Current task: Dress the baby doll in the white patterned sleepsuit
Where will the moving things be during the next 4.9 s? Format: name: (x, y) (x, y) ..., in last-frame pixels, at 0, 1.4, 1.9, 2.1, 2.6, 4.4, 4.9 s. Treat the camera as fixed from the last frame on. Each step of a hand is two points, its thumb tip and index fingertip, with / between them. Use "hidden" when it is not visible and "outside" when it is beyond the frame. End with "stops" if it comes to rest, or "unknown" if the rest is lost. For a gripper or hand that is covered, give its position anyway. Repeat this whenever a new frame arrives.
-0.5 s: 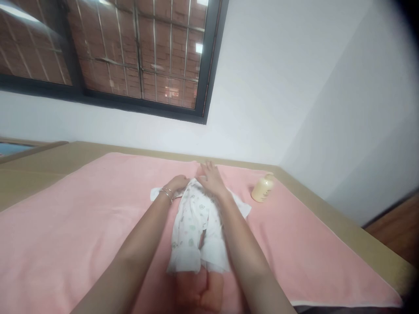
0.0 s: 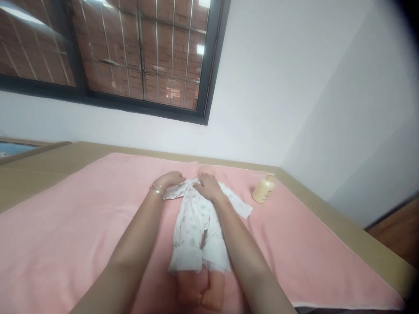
baby doll in white patterned sleepsuit: (200, 216) (200, 217) (202, 217) (208, 216) (217, 215) stops
left hand: (185, 178)/(183, 181) (188, 180)/(186, 184) (189, 181)/(186, 185) (192, 177)/(190, 176) (246, 166)/(250, 172) unknown
right hand: (195, 182)/(198, 173) (196, 181)/(201, 174) (197, 180)/(201, 172) (195, 182)/(199, 176) (260, 151)/(260, 148) unknown

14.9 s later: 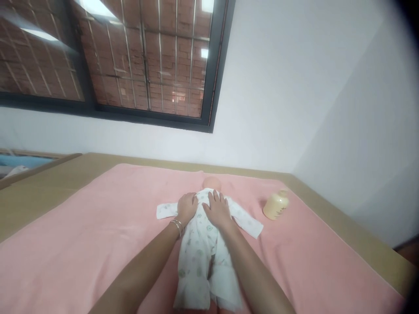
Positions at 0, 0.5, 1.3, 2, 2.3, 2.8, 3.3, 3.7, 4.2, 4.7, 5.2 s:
left hand: (195, 196)/(197, 196) (197, 197)/(199, 198) (197, 197)/(199, 199) (197, 197)/(199, 199) (196, 198)/(199, 199) (196, 197)/(198, 199) (196, 197)/(198, 198) (196, 197)/(198, 198) (207, 189)/(204, 193) (209, 188)/(205, 195) (210, 189)/(206, 195)
right hand: (204, 203)/(210, 192) (206, 204)/(211, 193) (206, 205)/(210, 194) (211, 200)/(211, 192) (201, 210)/(197, 203) (201, 204)/(200, 197) (205, 200)/(204, 193) (204, 207)/(201, 198) unknown

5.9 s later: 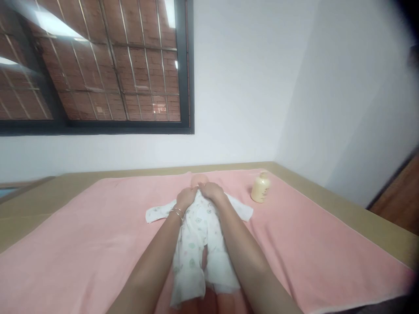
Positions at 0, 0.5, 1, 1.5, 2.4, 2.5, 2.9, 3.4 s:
baby doll in white patterned sleepsuit: (200, 231) (201, 231) (201, 231) (201, 232) (200, 218) stops
right hand: (199, 182)/(204, 188) (200, 184)/(203, 189) (198, 183)/(202, 189) (199, 185)/(205, 191) (200, 186)/(206, 196) (198, 188)/(206, 194) (201, 190)/(206, 196) (202, 187)/(205, 194)

